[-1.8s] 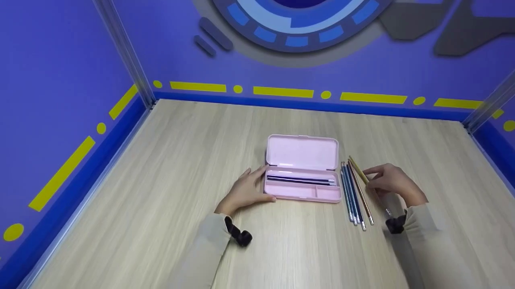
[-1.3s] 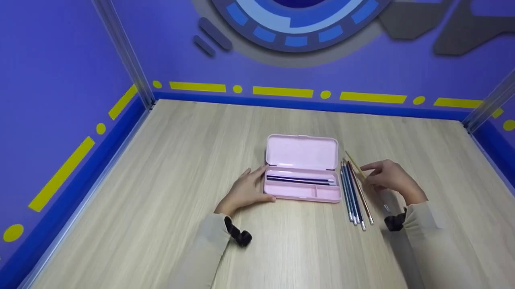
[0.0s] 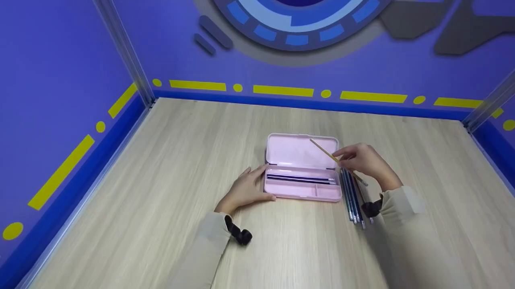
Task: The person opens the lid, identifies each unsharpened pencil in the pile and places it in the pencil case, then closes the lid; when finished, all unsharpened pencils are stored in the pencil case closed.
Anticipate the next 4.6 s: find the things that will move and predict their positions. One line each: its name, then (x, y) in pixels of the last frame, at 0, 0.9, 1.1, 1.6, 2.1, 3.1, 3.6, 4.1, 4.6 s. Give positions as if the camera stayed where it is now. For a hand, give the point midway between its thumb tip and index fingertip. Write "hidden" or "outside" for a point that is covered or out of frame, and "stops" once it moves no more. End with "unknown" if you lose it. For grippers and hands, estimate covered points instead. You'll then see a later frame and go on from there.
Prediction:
yellow pencil: (339, 162) (311, 168) (307, 168) (302, 172) stops
right hand: (339, 163) (310, 171) (308, 171) (302, 174) (303, 175) (325, 170) (347, 172) (358, 181) (361, 186)

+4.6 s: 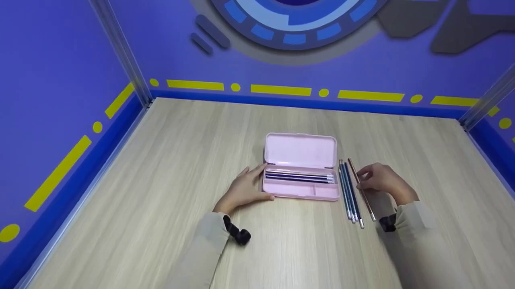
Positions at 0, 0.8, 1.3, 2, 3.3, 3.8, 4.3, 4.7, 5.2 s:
red pencil: (361, 189) (363, 187) (363, 181) (350, 165) (302, 170) (299, 173) (299, 176) stops
right hand: (359, 185) (359, 182) (362, 177) (349, 164) (300, 174) (297, 178) (298, 178) (305, 173) (331, 169)

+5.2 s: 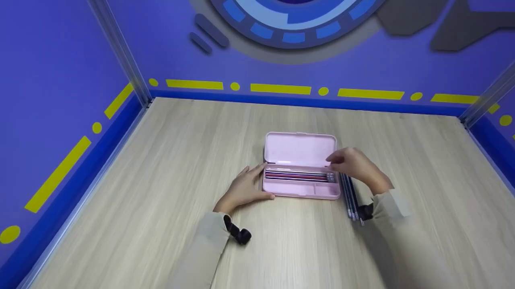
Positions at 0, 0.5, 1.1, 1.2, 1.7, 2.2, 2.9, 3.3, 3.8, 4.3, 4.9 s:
dark blue striped pencil: (354, 193) (354, 193) (356, 192) (357, 191) (363, 189) (362, 178) (341, 168) (325, 166) (308, 166) (303, 166) (300, 167)
right hand: (332, 167) (352, 176) (354, 187) (355, 187) (359, 187) (361, 176) (340, 169) (324, 169) (306, 169) (302, 170) (300, 170)

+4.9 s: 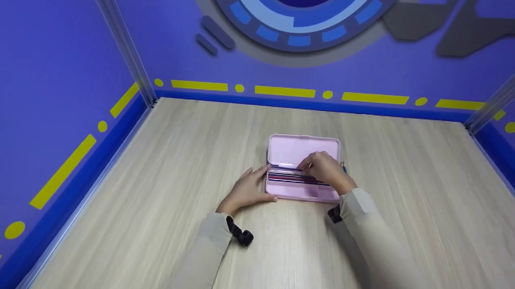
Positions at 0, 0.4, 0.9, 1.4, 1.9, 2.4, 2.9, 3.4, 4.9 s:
right hand: (304, 173) (304, 173) (305, 174) (310, 169) (320, 150) (316, 143) (312, 146) (315, 148) (319, 166)

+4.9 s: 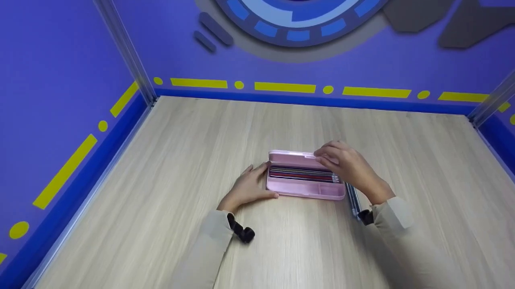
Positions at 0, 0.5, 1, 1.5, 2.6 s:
right hand: (319, 162) (317, 177) (316, 184) (313, 190) (313, 193)

